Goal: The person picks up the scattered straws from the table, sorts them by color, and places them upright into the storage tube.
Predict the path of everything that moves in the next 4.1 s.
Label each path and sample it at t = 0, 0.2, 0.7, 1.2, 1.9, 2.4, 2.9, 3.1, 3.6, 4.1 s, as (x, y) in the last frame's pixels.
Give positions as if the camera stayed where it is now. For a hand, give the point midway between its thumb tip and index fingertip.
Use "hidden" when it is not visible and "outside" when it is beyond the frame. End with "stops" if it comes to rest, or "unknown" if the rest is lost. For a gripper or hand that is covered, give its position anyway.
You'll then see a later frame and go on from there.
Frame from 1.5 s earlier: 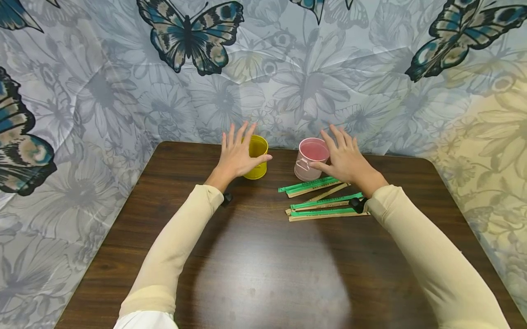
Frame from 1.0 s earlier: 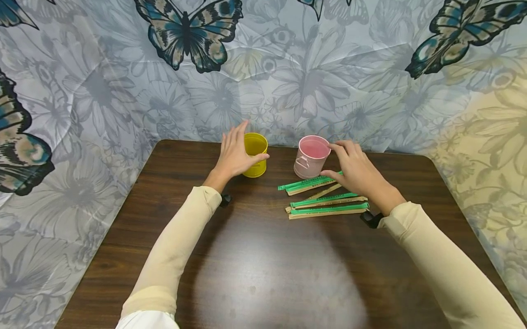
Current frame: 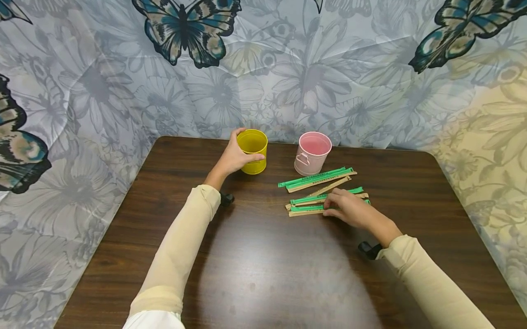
tan paper-wrapped straw: (328, 211) (328, 211) (328, 213) (328, 204) (309, 178) (292, 145) (262, 117) (252, 115) (243, 126) (243, 132)
right hand: (333, 214) (333, 215) (333, 215) (334, 205) (316, 179) (297, 146) (269, 120) (259, 117) (250, 127) (249, 134)

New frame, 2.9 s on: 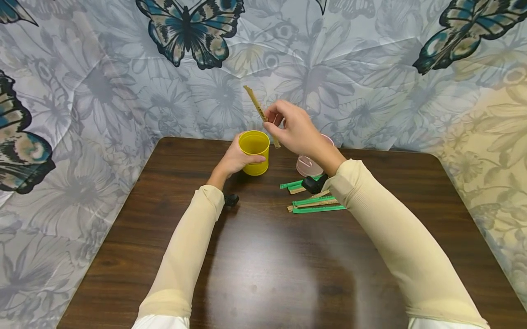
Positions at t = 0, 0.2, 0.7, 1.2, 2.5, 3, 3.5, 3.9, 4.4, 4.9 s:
tan paper-wrapped straw: (264, 119) (255, 116) (246, 128) (245, 134) (239, 143) stops
right hand: (272, 121) (262, 118) (253, 128) (252, 135) (277, 167) (301, 182) (320, 190) (330, 190) stops

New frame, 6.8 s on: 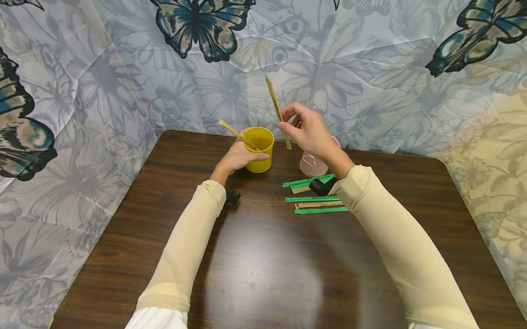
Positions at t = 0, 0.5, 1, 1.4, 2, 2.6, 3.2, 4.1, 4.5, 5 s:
tan paper-wrapped straw: (279, 115) (262, 105) (259, 124) (256, 135) (244, 138) stops
right hand: (287, 121) (270, 112) (266, 128) (267, 131) (285, 145) (308, 177) (323, 197) (328, 206) (328, 206) (326, 197)

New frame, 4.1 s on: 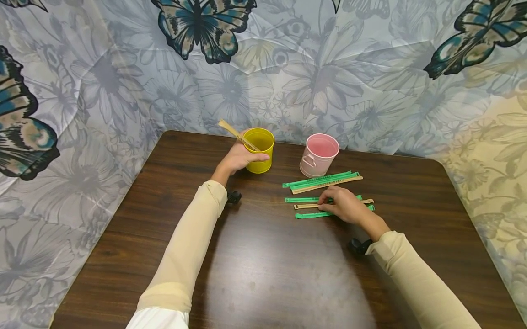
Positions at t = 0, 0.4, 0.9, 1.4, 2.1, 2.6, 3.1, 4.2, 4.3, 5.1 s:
tan paper-wrapped straw: (333, 204) (333, 204) (328, 197) (318, 183) (297, 151) (279, 131) (263, 114) (247, 144) stops
right hand: (327, 207) (327, 206) (326, 197) (316, 180) (297, 148) (278, 125) (266, 107) (262, 127) (262, 128) (290, 152)

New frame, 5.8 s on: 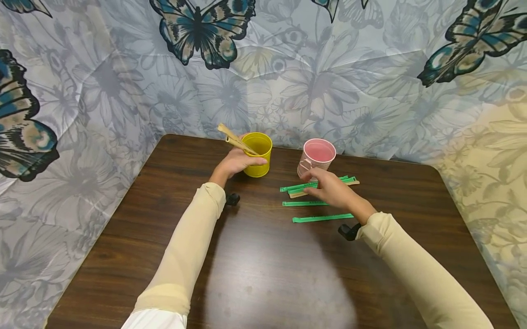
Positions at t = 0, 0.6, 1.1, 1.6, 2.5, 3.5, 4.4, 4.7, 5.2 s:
tan paper-wrapped straw: (304, 194) (324, 189) (327, 191) (328, 195) (309, 177) (280, 120) (259, 127) (260, 131) (244, 150)
right hand: (311, 186) (322, 195) (326, 195) (324, 197) (309, 176) (286, 119) (265, 128) (266, 131) (271, 135)

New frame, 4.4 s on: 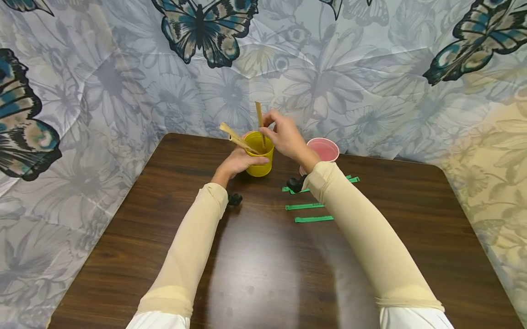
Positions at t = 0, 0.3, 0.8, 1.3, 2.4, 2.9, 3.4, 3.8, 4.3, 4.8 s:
tan paper-wrapped straw: (262, 126) (262, 131) (246, 149) stops
left hand: (274, 148) (273, 147) (273, 148) (272, 149) (253, 155) (268, 179) (302, 160) (318, 151) (325, 146) (329, 149)
right hand: (268, 127) (269, 130) (273, 134) (293, 149) (320, 193) (328, 206) (330, 216) stops

